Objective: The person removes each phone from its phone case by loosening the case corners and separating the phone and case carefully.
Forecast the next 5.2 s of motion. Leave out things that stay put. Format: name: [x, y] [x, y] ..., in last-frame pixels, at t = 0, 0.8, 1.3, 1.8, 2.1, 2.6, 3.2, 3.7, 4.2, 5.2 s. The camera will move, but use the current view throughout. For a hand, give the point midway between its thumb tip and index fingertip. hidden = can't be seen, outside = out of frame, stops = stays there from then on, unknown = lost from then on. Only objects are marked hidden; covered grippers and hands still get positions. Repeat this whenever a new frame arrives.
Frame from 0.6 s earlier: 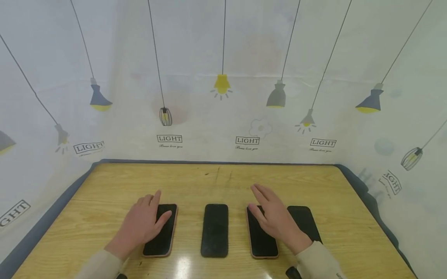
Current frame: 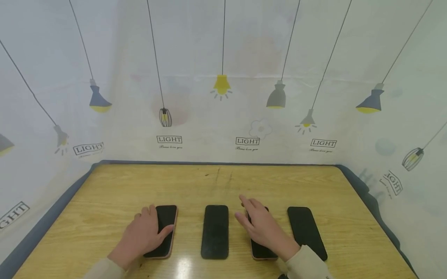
black-screen phone with pale blue edges: [162, 231] [163, 230] [165, 227] [177, 223] [191, 216] [213, 214] [221, 212] [227, 205] stops
pink phone case: [174, 232] [174, 232] [176, 231] [177, 225] [191, 217] [213, 216] [221, 214] [228, 207] stops
left hand: [166, 213] [166, 220] [167, 216] [176, 210] [188, 204] [208, 202] [216, 202] [222, 207] [223, 207] [216, 205]
right hand: [237, 200] [220, 210] [215, 208] [219, 202] [225, 199] [229, 188] [232, 186] [237, 180] [244, 183] [240, 182]

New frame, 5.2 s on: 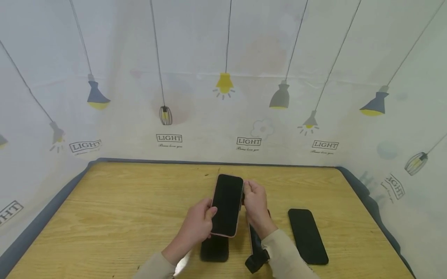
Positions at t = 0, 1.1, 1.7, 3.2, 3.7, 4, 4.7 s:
black-screen phone with pale blue edges: [227, 205] [209, 188] [206, 185] [204, 185] [207, 186] stops
pink phone case: [227, 207] [209, 189] [206, 186] [204, 186] [207, 188] [205, 187] [193, 188]
left hand: [217, 206] [203, 192] [200, 190] stops
right hand: [241, 183] [221, 196] [218, 199] [218, 198] [222, 201] [222, 199] [212, 210]

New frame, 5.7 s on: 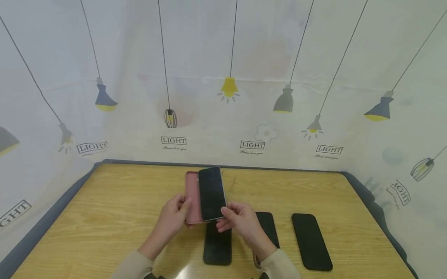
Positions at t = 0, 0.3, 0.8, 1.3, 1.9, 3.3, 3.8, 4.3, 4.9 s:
black-screen phone with pale blue edges: [212, 194] [215, 193] [218, 192] [220, 190] [216, 184] [208, 183] stops
pink phone case: [193, 198] [193, 200] [185, 203] [179, 207] [178, 212] [177, 223] stops
left hand: [195, 198] [190, 199] [181, 203] [176, 208] [177, 213] [177, 224] stops
right hand: [220, 208] [223, 206] [226, 204] [227, 202] [223, 196] [215, 192] [214, 191] [215, 195] [218, 193]

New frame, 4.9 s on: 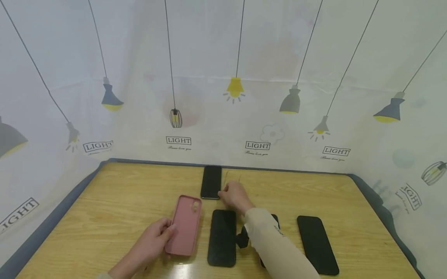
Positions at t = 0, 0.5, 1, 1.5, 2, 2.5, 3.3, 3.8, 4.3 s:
pink phone case: [184, 226] [186, 230] [185, 234] [186, 235] [187, 231] stops
left hand: [180, 224] [180, 226] [180, 230] [178, 232] [182, 225] [210, 226] [222, 234] [223, 233] [224, 229]
right hand: [222, 193] [225, 187] [228, 195] [231, 197] [235, 197] [240, 199] stops

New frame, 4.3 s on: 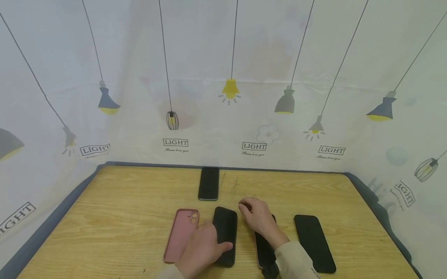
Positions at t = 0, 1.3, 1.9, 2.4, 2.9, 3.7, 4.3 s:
black-screen phone with silver edges: [225, 235] [222, 222] [224, 220] [224, 219] [222, 219] [221, 218] [219, 217]
black phone case: [225, 236] [222, 224] [224, 222] [224, 221] [222, 220] [221, 220] [219, 218]
left hand: [221, 230] [216, 218] [218, 219] [219, 218] [216, 217] [214, 216] [212, 215]
right hand: [239, 202] [235, 198] [235, 195] [234, 194] [235, 193] [234, 194] [231, 194]

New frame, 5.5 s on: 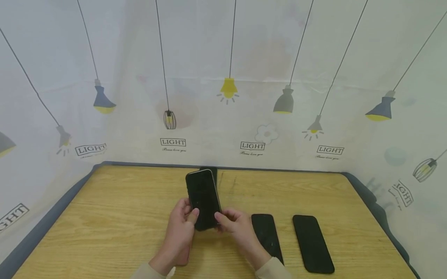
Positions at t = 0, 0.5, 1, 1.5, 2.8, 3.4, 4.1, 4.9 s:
black-screen phone with silver edges: [204, 200] [203, 200] [206, 199] [207, 201] [207, 202] [208, 204] [211, 203] [217, 203]
right hand: [216, 210] [217, 208] [220, 209] [220, 209] [222, 215] [220, 223] [220, 216] [227, 214]

